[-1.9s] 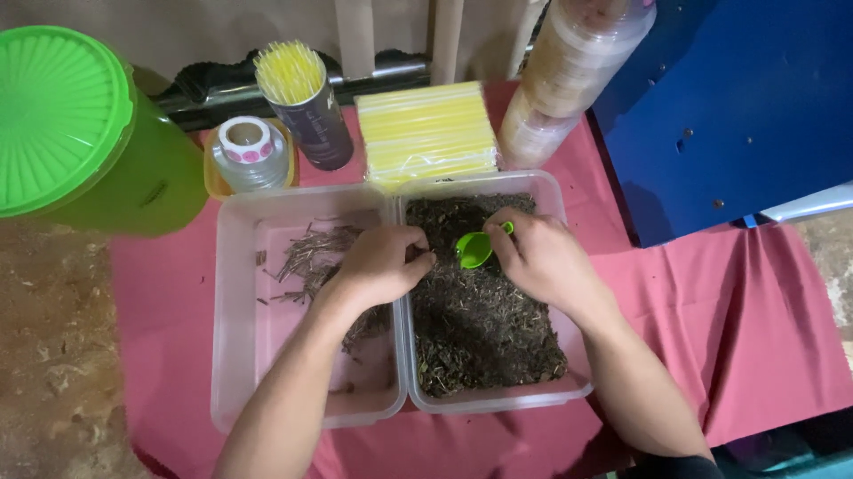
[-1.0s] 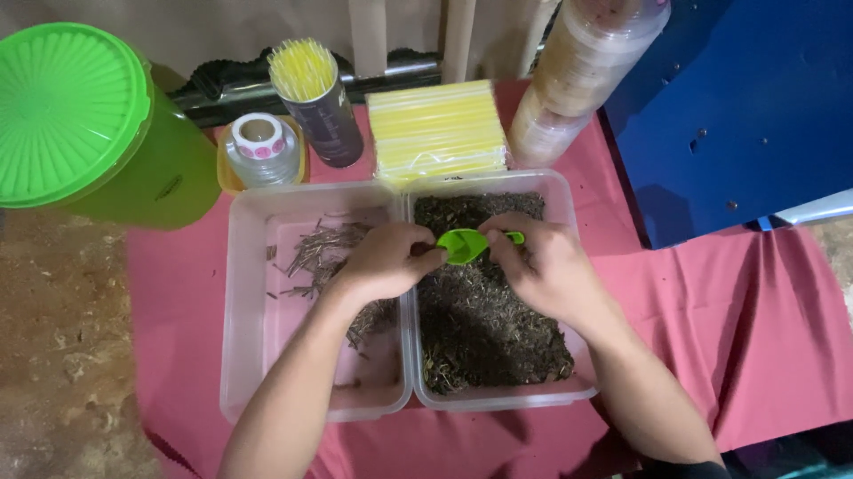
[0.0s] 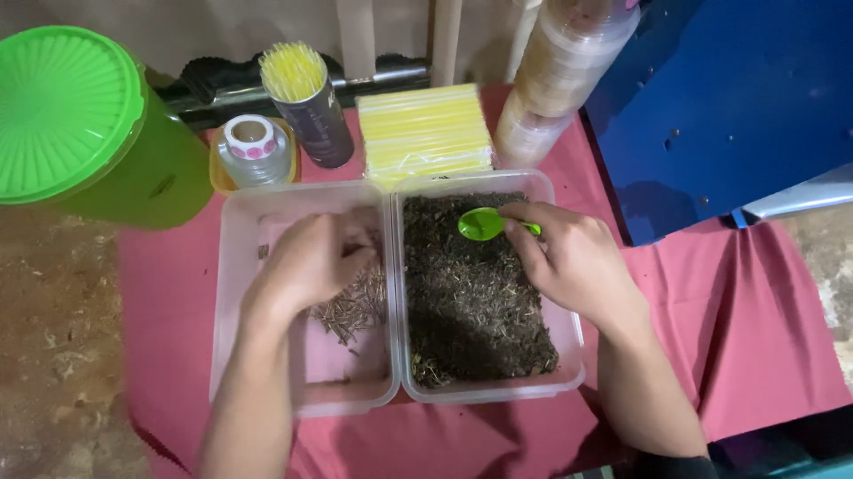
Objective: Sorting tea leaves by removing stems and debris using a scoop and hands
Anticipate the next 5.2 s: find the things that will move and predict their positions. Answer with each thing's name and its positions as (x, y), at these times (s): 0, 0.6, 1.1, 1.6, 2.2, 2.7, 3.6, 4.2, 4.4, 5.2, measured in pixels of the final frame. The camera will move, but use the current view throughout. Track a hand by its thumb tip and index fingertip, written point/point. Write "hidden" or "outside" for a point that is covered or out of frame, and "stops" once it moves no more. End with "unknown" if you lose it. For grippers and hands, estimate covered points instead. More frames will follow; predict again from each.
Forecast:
small green plastic scoop: (485, 224) (440, 327) (468, 273) (469, 281) (458, 283) (454, 296) (466, 252) (459, 249) (454, 250) (487, 228)
left hand: (367, 259)/(368, 266) (421, 257)/(419, 261) (421, 244)/(417, 250) (420, 244)/(420, 253) (423, 255)/(420, 256) (422, 258)/(419, 253) (424, 249)/(425, 254) (429, 263)/(426, 263) (439, 267)/(424, 263) (428, 253)/(413, 257)
right hand: (512, 227)/(501, 211) (440, 304)/(436, 304) (471, 261)/(478, 263) (479, 259)/(492, 283) (464, 273)/(469, 281) (455, 274)/(461, 277) (488, 234)/(479, 234) (479, 233)/(468, 235) (472, 233)/(461, 235) (503, 227)/(494, 224)

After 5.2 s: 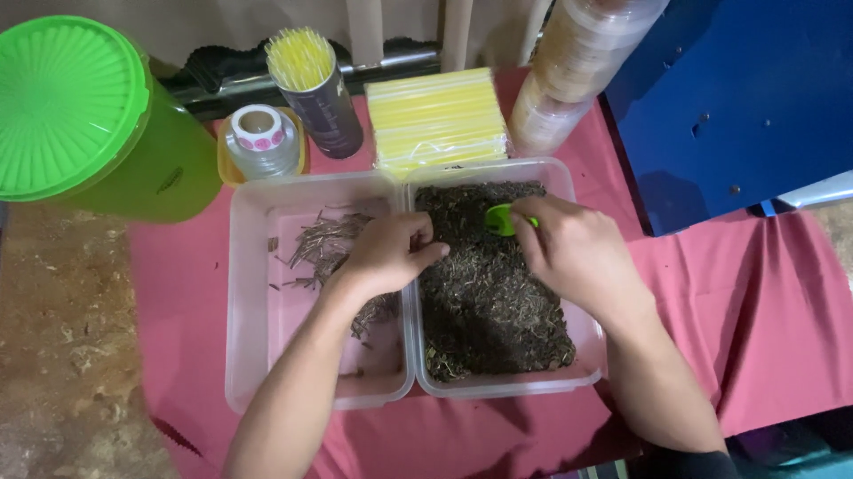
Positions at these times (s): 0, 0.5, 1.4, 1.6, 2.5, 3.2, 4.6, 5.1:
small green plastic scoop: (503, 220) (485, 257) (475, 242) (496, 227) (497, 182) (478, 228) (510, 232) (527, 233)
right hand: (519, 219)/(510, 216) (501, 241)/(497, 248) (491, 243)/(479, 239) (520, 227)/(506, 218) (518, 203)/(501, 182) (496, 234)/(483, 230) (517, 219)/(516, 229) (534, 221)/(539, 232)

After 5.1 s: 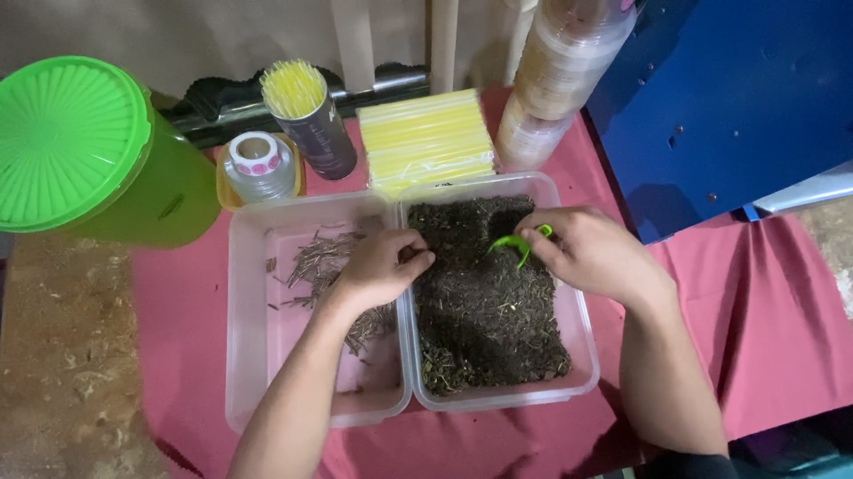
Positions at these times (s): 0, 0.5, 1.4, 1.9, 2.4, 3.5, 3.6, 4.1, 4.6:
small green plastic scoop: (514, 243) (529, 232) (498, 210) (526, 239) (497, 232) (472, 217) (469, 223) (470, 231) (471, 240)
right hand: (521, 232)/(526, 242) (539, 237)/(543, 238) (516, 218)/(507, 208) (540, 226)/(547, 235) (520, 220)/(507, 221) (483, 238)/(470, 232) (479, 239)/(470, 234) (461, 279)/(467, 274) (480, 250)/(479, 248)

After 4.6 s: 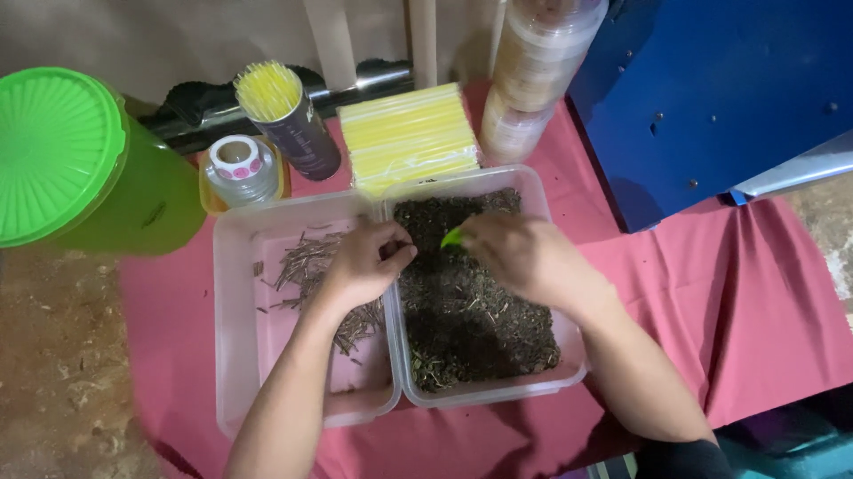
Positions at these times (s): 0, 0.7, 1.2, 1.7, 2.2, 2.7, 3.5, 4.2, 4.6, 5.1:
small green plastic scoop: (453, 237) (499, 196) (493, 233) (455, 230) (476, 219) (467, 236) (474, 224) (464, 224) (492, 213) (482, 214)
left hand: (411, 251)/(415, 247) (410, 251)/(415, 246) (412, 253)/(414, 248) (407, 259)/(410, 253) (405, 259)/(412, 255) (410, 262)/(417, 253) (417, 250)/(418, 251) (408, 272)/(314, 192) (436, 249)/(430, 202) (439, 255)/(437, 240)
right hand: (462, 246)/(462, 244) (508, 194)/(504, 189) (478, 240)/(494, 255) (468, 242)/(463, 237) (489, 228)/(486, 217) (464, 239)/(470, 243) (484, 215)/(479, 208) (468, 232)/(462, 221) (498, 211)/(502, 205) (493, 225)/(489, 215)

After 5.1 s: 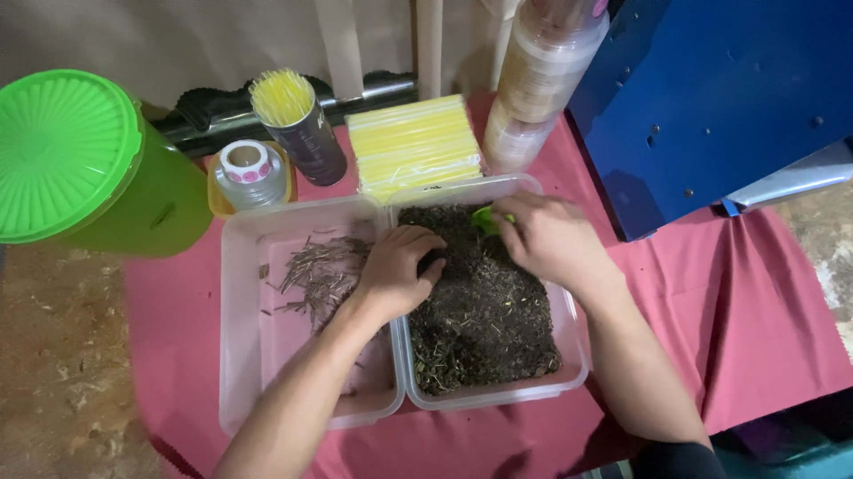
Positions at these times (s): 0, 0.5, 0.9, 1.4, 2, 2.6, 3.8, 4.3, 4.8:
small green plastic scoop: (486, 220) (485, 241) (479, 248) (484, 253) (465, 216) (469, 230) (504, 207) (506, 208) (531, 283)
left hand: (443, 260)/(441, 245) (438, 259)/(441, 253) (436, 254)/(441, 251) (438, 257)/(442, 253) (434, 255)/(438, 232) (431, 246)/(437, 236) (431, 251)/(435, 226) (434, 251)/(439, 238) (432, 249)/(438, 239)
right hand: (497, 230)/(492, 221) (488, 238)/(484, 237) (487, 237)/(484, 240) (493, 246)/(481, 241) (482, 218)/(469, 209) (491, 214)/(475, 218) (524, 218)/(509, 210) (524, 214)/(516, 212) (521, 272)/(537, 280)

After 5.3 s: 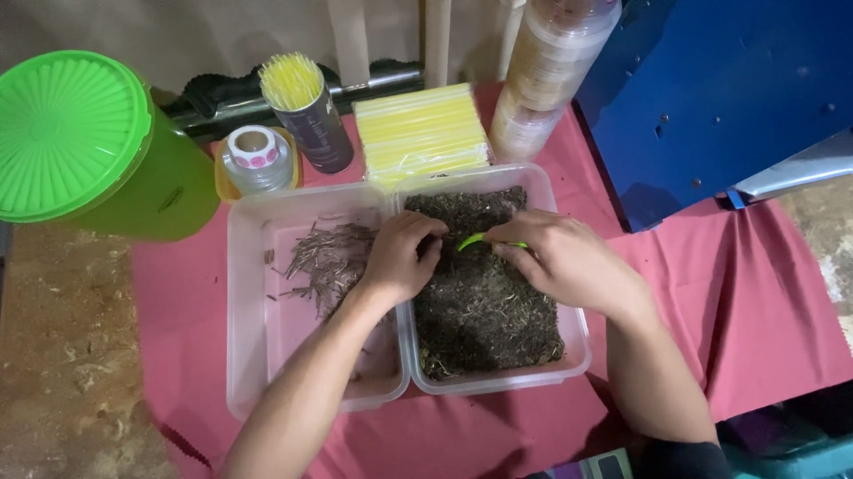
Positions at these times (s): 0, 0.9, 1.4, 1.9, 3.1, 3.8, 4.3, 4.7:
small green plastic scoop: (476, 238) (520, 249) (495, 249) (500, 237) (530, 244) (498, 235) (508, 237) (515, 255)
left hand: (437, 238)/(444, 227) (479, 278)/(470, 244) (461, 255)/(451, 219) (487, 261)/(479, 221) (471, 253)/(467, 253) (478, 252)/(465, 246) (468, 243)/(462, 242) (467, 241)/(464, 244)
right hand: (499, 244)/(486, 241) (520, 227)/(534, 231) (502, 232)/(506, 229) (512, 223)/(510, 215) (544, 229)/(548, 237) (518, 211)/(510, 229) (520, 222)/(520, 226) (513, 236)/(523, 245)

